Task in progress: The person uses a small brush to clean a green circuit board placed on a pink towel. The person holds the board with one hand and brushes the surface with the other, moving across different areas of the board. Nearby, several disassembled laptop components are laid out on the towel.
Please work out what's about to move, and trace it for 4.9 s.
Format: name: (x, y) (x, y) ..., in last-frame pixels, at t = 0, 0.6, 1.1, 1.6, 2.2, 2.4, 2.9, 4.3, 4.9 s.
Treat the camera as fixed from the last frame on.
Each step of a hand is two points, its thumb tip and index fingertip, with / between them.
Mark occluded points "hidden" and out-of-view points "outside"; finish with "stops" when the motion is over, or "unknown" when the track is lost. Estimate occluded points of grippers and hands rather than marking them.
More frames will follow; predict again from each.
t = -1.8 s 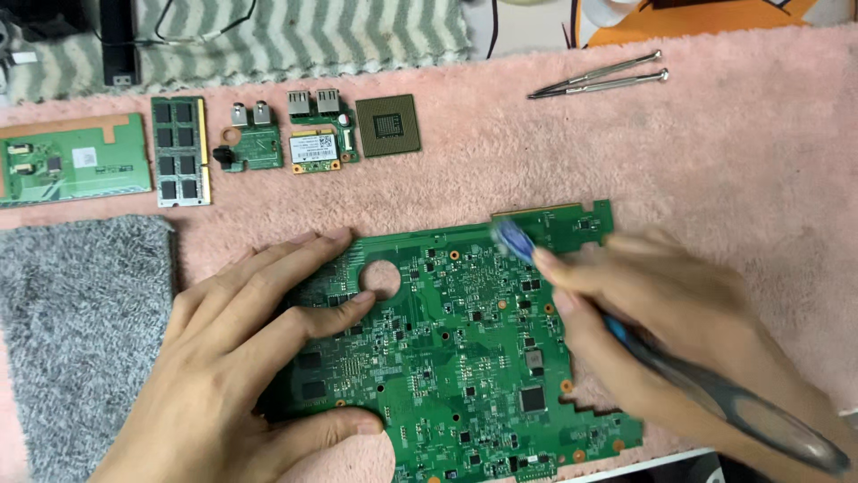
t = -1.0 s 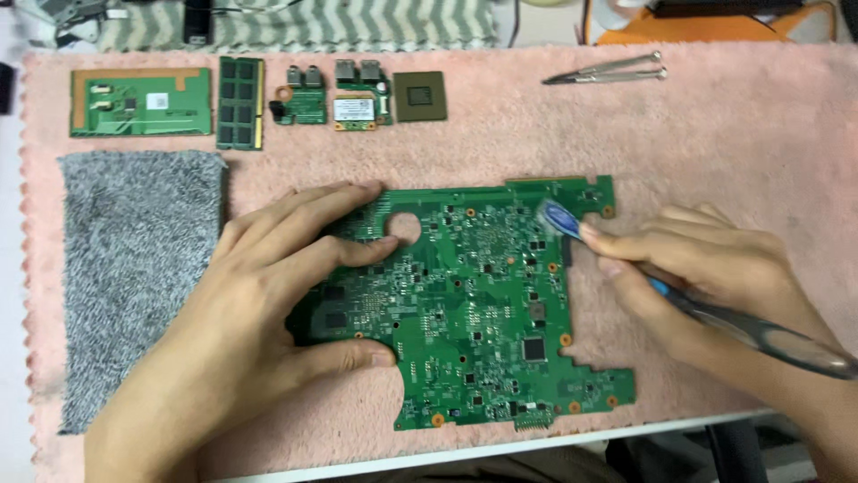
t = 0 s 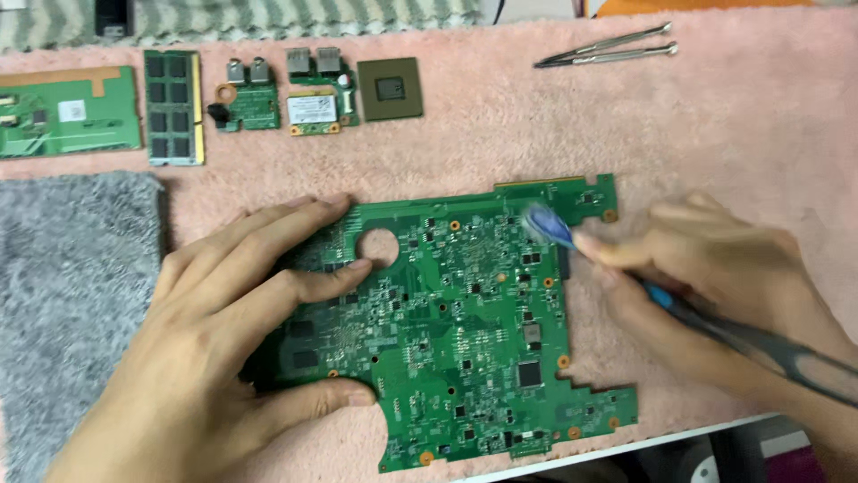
blue and gray toothbrush: (697, 319) (651, 321) (708, 355) (692, 329) (727, 354) (673, 336) (716, 372) (719, 392) (699, 421)
right hand: (602, 260)/(586, 263) (553, 265)/(548, 270) (616, 296)/(611, 317) (592, 281)/(572, 286) (626, 306)/(608, 313) (560, 287)/(554, 294) (613, 332)/(588, 320) (619, 358)/(580, 337) (581, 364)/(560, 342)

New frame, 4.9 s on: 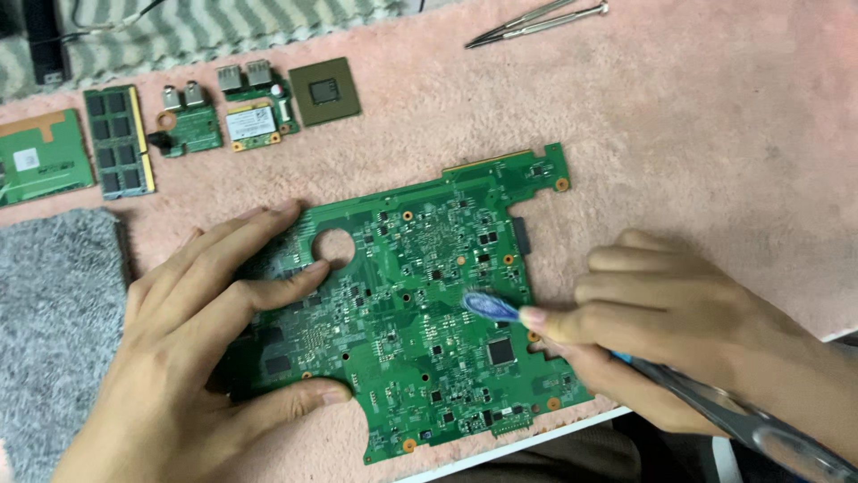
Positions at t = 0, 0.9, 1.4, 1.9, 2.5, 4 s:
blue and gray toothbrush: (664, 378) (680, 363) (675, 384) (656, 414) (695, 460) outside
right hand: (549, 338)/(522, 319) (578, 329)/(569, 326) (579, 361)/(555, 341) (567, 369)/(537, 366) (611, 402)/(604, 415) (570, 455)/(576, 459)

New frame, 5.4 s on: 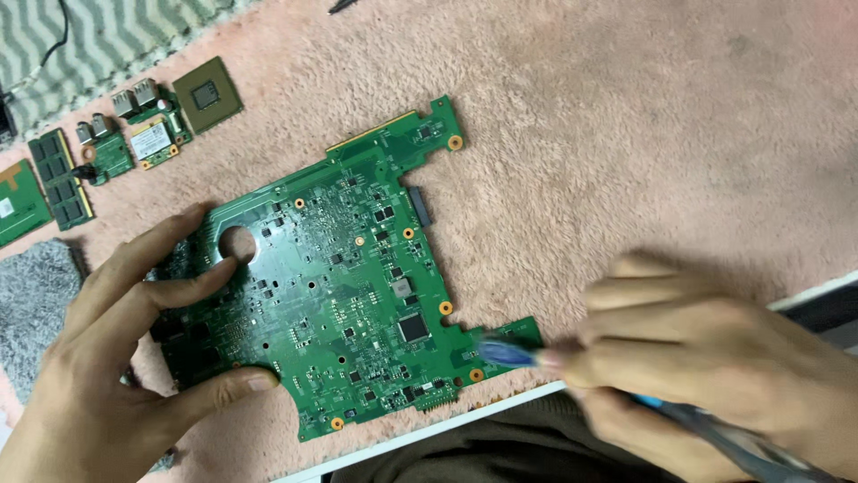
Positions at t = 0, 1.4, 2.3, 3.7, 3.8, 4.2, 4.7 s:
blue and gray toothbrush: (657, 405) (593, 297) (485, 205) (581, 160) (551, 162) (564, 169) (538, 199)
left hand: (261, 380)/(230, 264) (272, 377)/(230, 250) (271, 392)/(216, 268) (225, 394)/(105, 247) (232, 389)/(114, 244) (224, 396)/(95, 257) (207, 415)/(86, 262)
right hand: (551, 378)/(572, 389) (490, 281)/(481, 285) (420, 189)/(451, 218) (501, 152)/(494, 167) (492, 163)/(466, 153) (509, 170)/(482, 155) (482, 184)/(470, 182)

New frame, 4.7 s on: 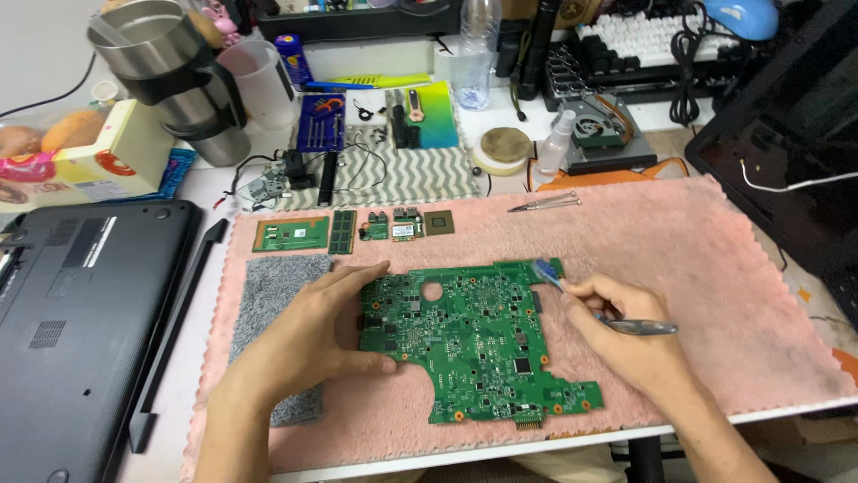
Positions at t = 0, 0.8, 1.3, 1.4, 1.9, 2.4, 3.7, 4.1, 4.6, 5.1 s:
blue and gray toothbrush: (601, 318) (606, 313) (610, 313) (609, 318) (604, 309) (611, 317) (584, 309) (569, 305) (573, 313) (573, 313)
right hand: (571, 303)/(563, 302) (570, 301)/(563, 304) (572, 304)/(563, 304) (571, 313)/(561, 314) (569, 292)/(567, 297) (577, 300)/(578, 309) (543, 303)/(543, 309) (534, 300)/(531, 313) stops

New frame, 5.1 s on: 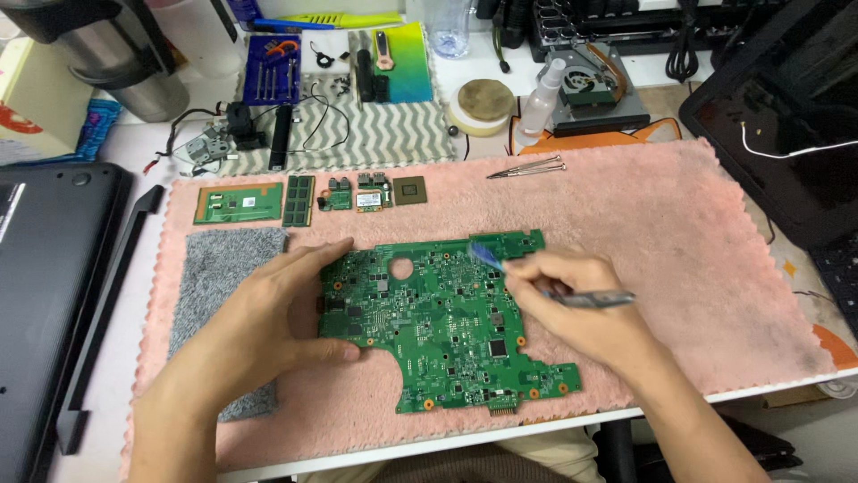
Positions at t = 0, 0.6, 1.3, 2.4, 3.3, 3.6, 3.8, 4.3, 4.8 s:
blue and gray toothbrush: (550, 294) (564, 282) (556, 282) (569, 301) (617, 332) (608, 350) (621, 351) (624, 382) (652, 413)
left hand: (356, 361)/(351, 241) (356, 362)/(348, 245) (361, 367)/(352, 243) (364, 361)/(363, 254) (359, 360)/(365, 273) stops
right hand: (509, 284)/(505, 295) (527, 280)/(517, 262) (519, 272)/(506, 265) (530, 294)/(510, 277) (558, 328)/(543, 315) (549, 344)/(533, 333) (561, 359)/(546, 340) (560, 384)/(540, 371) (584, 402)/(563, 390)

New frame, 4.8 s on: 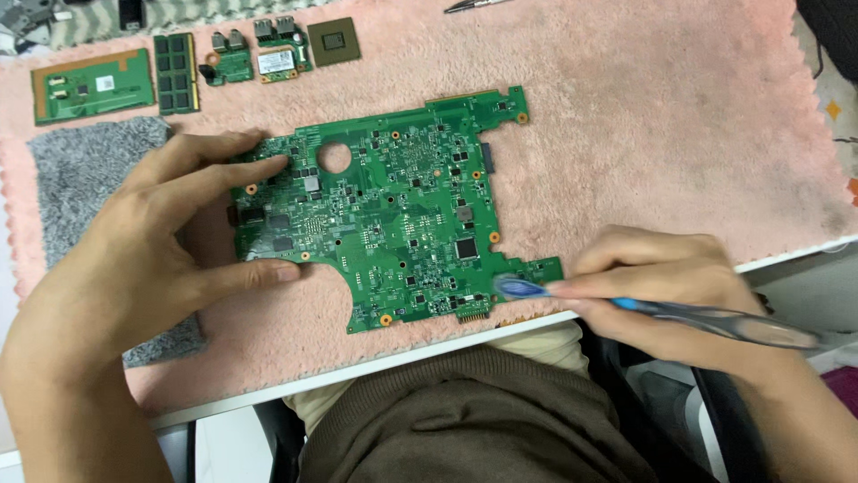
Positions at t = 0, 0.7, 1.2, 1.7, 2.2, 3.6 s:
blue and gray toothbrush: (653, 309) (650, 324) (579, 344) (586, 337) (579, 335) (572, 263)
left hand: (283, 281)/(284, 164) (285, 308)/(238, 120) (389, 349)/(325, 133) (387, 356)/(311, 129) (390, 358)/(311, 130) (395, 334)/(325, 123)
right hand: (569, 301)/(544, 291) (567, 305)/(549, 298) (513, 324)/(484, 307) (522, 309)/(498, 299) (534, 337)/(507, 313) (514, 261)/(480, 250)

